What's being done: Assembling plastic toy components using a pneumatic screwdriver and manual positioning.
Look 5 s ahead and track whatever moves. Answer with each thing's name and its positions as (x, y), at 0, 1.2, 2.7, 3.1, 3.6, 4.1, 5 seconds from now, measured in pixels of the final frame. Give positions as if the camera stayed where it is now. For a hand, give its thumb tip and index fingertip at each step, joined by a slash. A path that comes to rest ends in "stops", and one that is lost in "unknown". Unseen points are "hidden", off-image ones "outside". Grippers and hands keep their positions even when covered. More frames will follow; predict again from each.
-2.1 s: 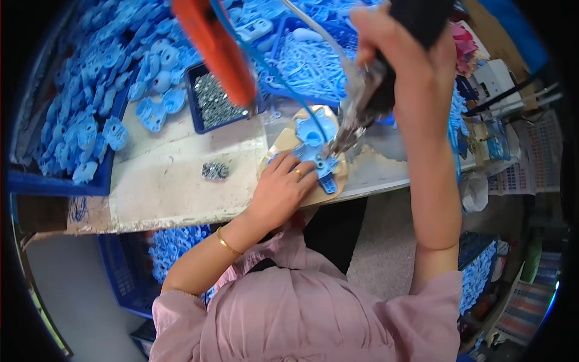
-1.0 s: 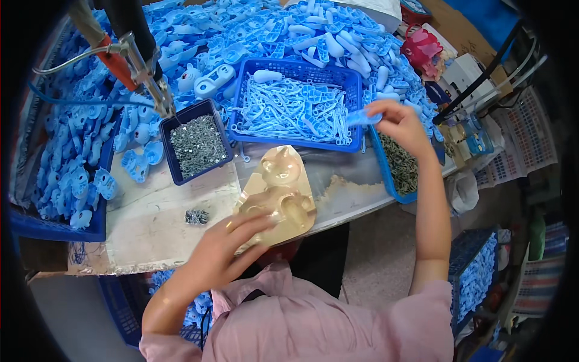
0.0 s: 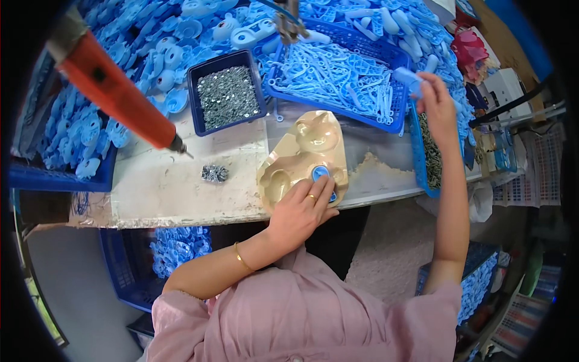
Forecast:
blue toy body shell: hidden (177, 174) (310, 161) stops
blue toy leg: (324, 181) (330, 193) stops
blue toy leg: (409, 81) (278, 200) stops
thin blue plastic link rod: hidden hidden hidden hidden (383, 97) (388, 71) (330, 191)
left hand: (332, 212)/(333, 180) (201, 197)/(193, 189) (283, 203)/(277, 154) (284, 202)/(284, 156) (282, 195)/(279, 156) (258, 170)/(261, 153) (321, 205)/(332, 188)
right hand: (419, 85)/(416, 77) (303, 173)/(302, 169) (317, 197)/(293, 184) (322, 170)/(310, 159) (385, 105)/(381, 97) (384, 72)/(383, 71) (430, 153)/(438, 142)

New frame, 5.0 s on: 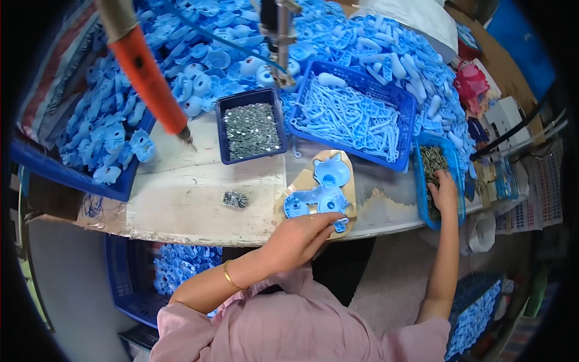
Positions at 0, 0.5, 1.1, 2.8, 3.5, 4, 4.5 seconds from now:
orange electric screwdriver: (149, 80) (149, 80) (149, 80) (149, 80) (149, 80) (149, 80) (276, 65)
thin blue plastic link rod: (338, 220) (333, 219) (334, 221) (318, 201) (319, 201) hidden hidden
small metal spring: hidden hidden (437, 171) (335, 194) (329, 200) hidden hidden
left hand: (330, 232)/(340, 217) (324, 229)/(333, 216) (324, 229)/(334, 219) (305, 209)/(301, 185) (303, 205)/(298, 202) (258, 158)/(254, 153) (258, 143)/(251, 142)
right hand: (431, 185)/(438, 175) (447, 178)/(448, 166) (444, 174)/(439, 167) (333, 199)/(335, 188) (335, 198)/(333, 191) (197, 32)/outside (254, 82)/(265, 57)

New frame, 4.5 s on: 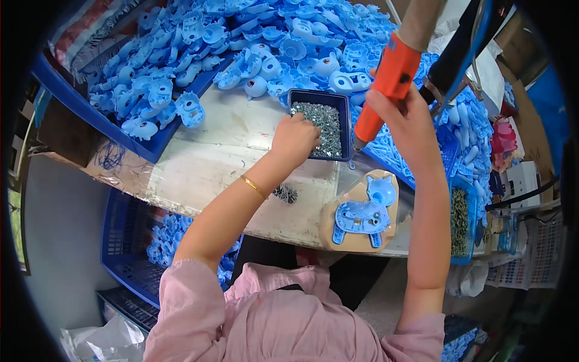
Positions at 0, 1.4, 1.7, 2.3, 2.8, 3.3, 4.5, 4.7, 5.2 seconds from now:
orange electric screwdriver: (387, 86) (419, 145) (400, 162) (401, 170) (302, 50) stops
black pneumatic screwdriver: (457, 54) (457, 54) (457, 54) (457, 54) (457, 54) (457, 141) (495, 92) stops
blue toy body shell: (366, 213) (366, 213) (359, 218) (357, 218) (366, 212) (371, 212) (357, 261) (229, 267) hidden
blue toy leg: (375, 239) (375, 239) (375, 239) (375, 239) (375, 239) (375, 239) (323, 291) hidden hidden
small silver screw: (318, 138) (357, 200) hidden hidden hidden hidden hidden hidden hidden
left hand: (316, 143)/(310, 140) (350, 213)/(349, 198) (351, 234)/(353, 194) (345, 231)/(350, 195) (344, 233)/(348, 198) (357, 236)/(363, 219) (319, 274)/(324, 265) (211, 293)/(210, 272) (341, 265)/(363, 246)
right hand: (368, 94)/(374, 73) (377, 161)/(372, 143) (367, 174)/(365, 161) (361, 180)/(365, 178) (462, 151)/(460, 137) (488, 110)/(465, 49) (499, 121)/(499, 111) (451, 169)/(452, 155) (466, 164)/(455, 167)

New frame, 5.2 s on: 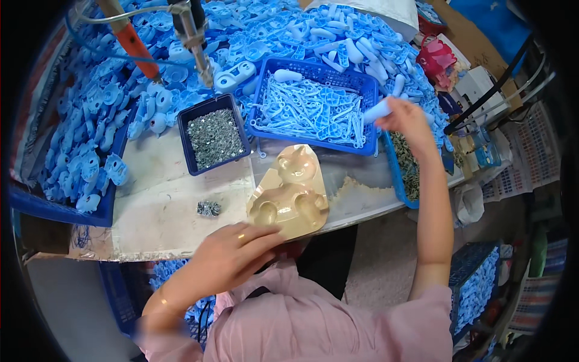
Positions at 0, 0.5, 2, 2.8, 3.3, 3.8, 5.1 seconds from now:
orange electric screwdriver: (137, 51) (137, 51) (137, 51) (224, 59) (210, 62) (206, 74) (199, 85)
blue toy leg: (377, 111) (299, 214) (305, 210) stops
bunch of blue toy shells: hidden hidden (83, 111) (83, 111) (85, 95) (88, 117) (137, 167)
left hand: (270, 260)/(282, 235) (293, 235)/(307, 218) (200, 182)/(196, 170) (164, 134)/(162, 118) (120, 112)/(116, 84) (136, 133)/(145, 94) (104, 122)/(92, 100)
right hand: (388, 98)/(379, 107) (360, 82)/(362, 82) (173, 82)/(201, 8) (240, 73)/(260, 29) (228, 74)/(260, 30) (227, 84)/(259, 36) (216, 96)/(248, 49)

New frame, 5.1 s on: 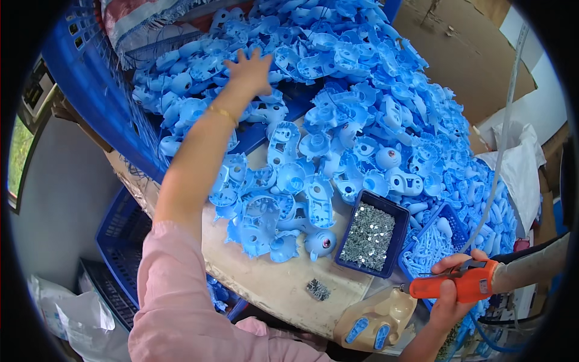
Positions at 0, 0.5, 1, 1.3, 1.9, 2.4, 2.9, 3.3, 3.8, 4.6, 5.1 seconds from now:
orange electric screwdriver: (460, 282) (457, 283) (454, 294) (461, 295) (468, 286) (461, 285) (464, 297) (469, 287) (472, 300) (469, 235) (433, 230)
blue toy body shell: hidden hidden hidden hidden hidden hidden hidden hidden hidden (330, 101) (320, 108)
bunch of blue toy shells: (267, 54) (288, 66) (331, 121) (346, 157) (303, 196) stops
left hand: (264, 93)/(267, 57) (281, 95)/(277, 82) (315, 167)/(314, 153) (342, 216)/(333, 192) (338, 72)/(340, 58) (323, 92)/(333, 80) (395, 96)/(378, 80) (409, 116)/(410, 94) (383, 104)/(391, 98) (276, 123)/(305, 102) (290, 134)/(291, 106)
right hand: (449, 282)/(476, 246) (443, 280)/(471, 245) (440, 289)/(467, 254) (438, 293)/(472, 258) (449, 290)/(480, 262) (429, 287)/(473, 260) (443, 303)/(474, 265) (442, 299)/(477, 264) (455, 294)/(484, 261) (431, 232)/(453, 198) (387, 274)/(398, 240)

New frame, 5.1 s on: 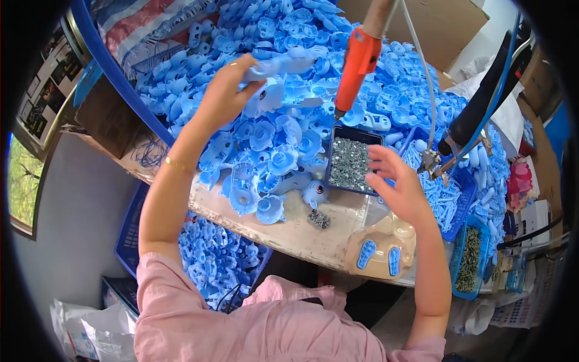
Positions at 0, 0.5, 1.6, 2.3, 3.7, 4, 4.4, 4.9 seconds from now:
blue toy body shell: (279, 66) (355, 226) (384, 242) (384, 244) (386, 238) stops
thin blue plastic link rod: hidden hidden hidden (435, 188) (409, 256) (405, 261) (407, 256) (401, 258)
small metal spring: hidden hidden hidden hidden (483, 252) (465, 252) (432, 252) (405, 253)
left hand: (262, 85)/(259, 68) (351, 265)/(368, 253) (359, 264)/(372, 228) (372, 259)/(385, 236) (399, 258)/(411, 251) (399, 264)/(402, 259) (404, 261)/(400, 257) (397, 261)/(390, 254)
right hand: (369, 178)/(370, 148) (369, 260)/(370, 235) (384, 270)/(373, 256) (436, 187)/(435, 183) (476, 250)/(476, 249) (475, 247)/(477, 248) (435, 253)/(437, 248) (407, 256)/(404, 255)

